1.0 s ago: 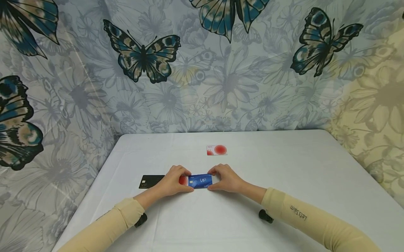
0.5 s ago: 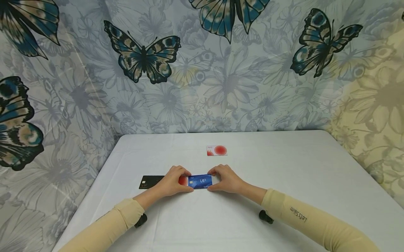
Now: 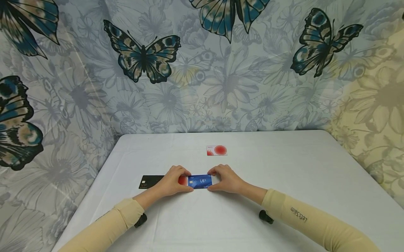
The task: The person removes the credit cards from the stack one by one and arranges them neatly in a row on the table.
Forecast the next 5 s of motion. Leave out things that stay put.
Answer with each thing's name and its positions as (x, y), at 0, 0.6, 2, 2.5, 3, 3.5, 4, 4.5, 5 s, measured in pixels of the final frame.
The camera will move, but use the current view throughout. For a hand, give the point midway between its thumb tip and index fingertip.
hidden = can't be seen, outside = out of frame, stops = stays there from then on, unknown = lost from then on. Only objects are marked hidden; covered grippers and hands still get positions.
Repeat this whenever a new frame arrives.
left hand: (197, 183) (197, 183) (211, 190) (219, 196) (225, 193) (224, 178) (219, 162) (216, 155) (217, 152)
right hand: (213, 182) (213, 182) (227, 187) (232, 191) (235, 188) (235, 175) (235, 162) (232, 153) (231, 152)

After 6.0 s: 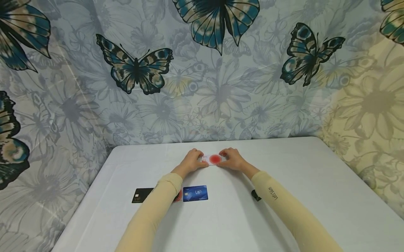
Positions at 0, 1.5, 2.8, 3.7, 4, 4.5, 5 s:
white card with red circles: (212, 160) (211, 159) (212, 173) (214, 186) (217, 189) stops
left hand: (211, 161) (209, 160) (210, 175) (211, 188) (214, 192) stops
right hand: (224, 160) (224, 160) (226, 174) (229, 186) (232, 190) stops

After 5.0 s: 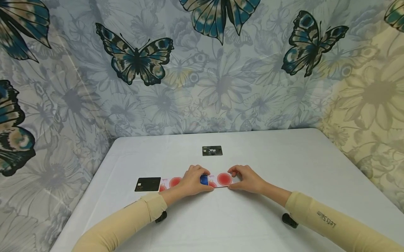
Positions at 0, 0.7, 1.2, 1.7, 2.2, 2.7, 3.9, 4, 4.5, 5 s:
left hand: (217, 182) (217, 182) (217, 182) (217, 182) (217, 181) (213, 181) (212, 171) (212, 169) (211, 158) (211, 152)
right hand: (234, 181) (234, 181) (234, 181) (234, 180) (235, 179) (229, 180) (225, 168) (225, 165) (226, 155) (226, 151)

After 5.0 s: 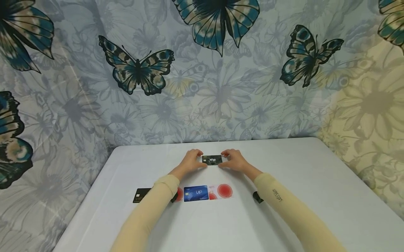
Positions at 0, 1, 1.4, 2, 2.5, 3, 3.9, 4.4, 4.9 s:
black VIP card: (212, 160) (212, 160) (212, 159) (213, 158) (212, 157) (211, 162) (211, 172) (214, 183) (215, 190)
left hand: (211, 161) (211, 161) (211, 161) (212, 160) (211, 158) (209, 163) (209, 175) (211, 186) (213, 193)
right hand: (226, 160) (225, 160) (224, 159) (226, 159) (225, 159) (225, 163) (227, 173) (229, 184) (231, 191)

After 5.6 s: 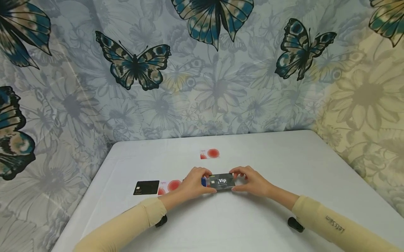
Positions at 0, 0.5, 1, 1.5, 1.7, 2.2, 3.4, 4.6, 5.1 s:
black VIP card: (222, 181) (234, 178) (239, 178) stops
left hand: (220, 184) (232, 181) (237, 181) (239, 181) (238, 181) (238, 181) (237, 181) (210, 184) (211, 192)
right hand: (236, 182) (248, 179) (254, 179) (255, 179) (255, 179) (255, 180) (255, 179) (226, 182) (221, 191)

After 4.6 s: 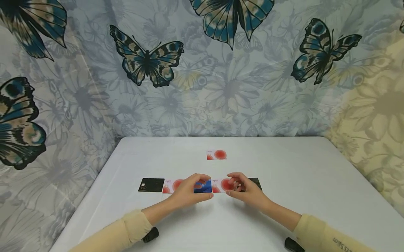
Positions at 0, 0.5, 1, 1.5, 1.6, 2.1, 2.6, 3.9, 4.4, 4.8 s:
left hand: (217, 187) (218, 195) (215, 191) (217, 174) (218, 171) (217, 161) (216, 156) stops
right hand: (233, 186) (228, 195) (231, 188) (233, 174) (233, 171) (232, 160) (231, 155) stops

